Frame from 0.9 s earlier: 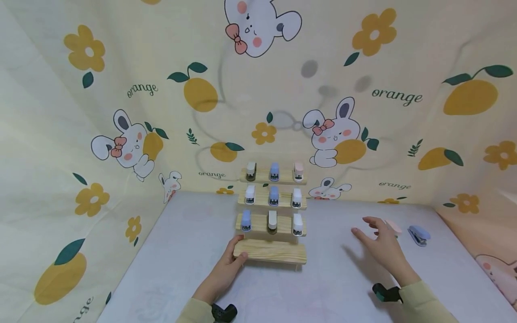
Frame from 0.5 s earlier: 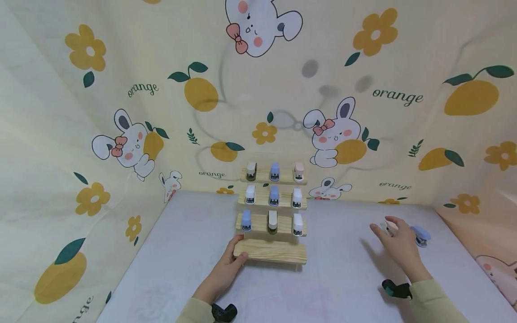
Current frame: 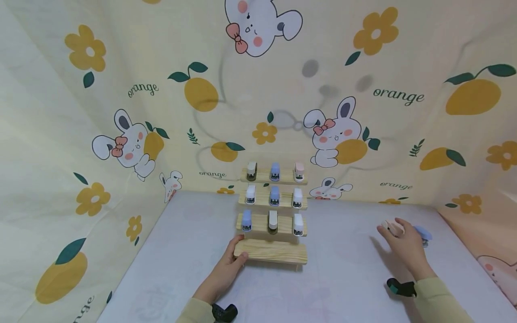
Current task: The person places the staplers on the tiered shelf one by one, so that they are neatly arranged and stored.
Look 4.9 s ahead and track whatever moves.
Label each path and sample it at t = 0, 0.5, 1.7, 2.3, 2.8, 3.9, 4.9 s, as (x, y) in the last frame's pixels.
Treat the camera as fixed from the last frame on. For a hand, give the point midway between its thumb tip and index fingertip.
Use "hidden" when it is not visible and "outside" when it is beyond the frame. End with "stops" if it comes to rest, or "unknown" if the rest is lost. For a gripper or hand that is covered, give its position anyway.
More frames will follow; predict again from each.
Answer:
pink mini stapler: (393, 228) (392, 229) (390, 227) (367, 237) (338, 245) (268, 252) (250, 243)
right hand: (394, 223) (393, 226) (392, 225) (367, 236) (340, 246) (273, 256) (257, 255)

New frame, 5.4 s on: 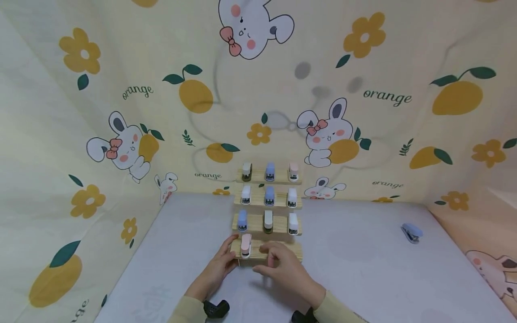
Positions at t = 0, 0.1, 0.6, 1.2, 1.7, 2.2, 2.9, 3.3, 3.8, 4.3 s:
blue mini stapler: (412, 232) (412, 232) (412, 232) (412, 232) (408, 232) (409, 232) (410, 233) (399, 236) (369, 237) (333, 246)
right hand: (267, 267) (274, 268) (333, 242) (393, 228) (407, 228) (408, 229) (412, 229) (402, 231) (369, 234) (335, 245)

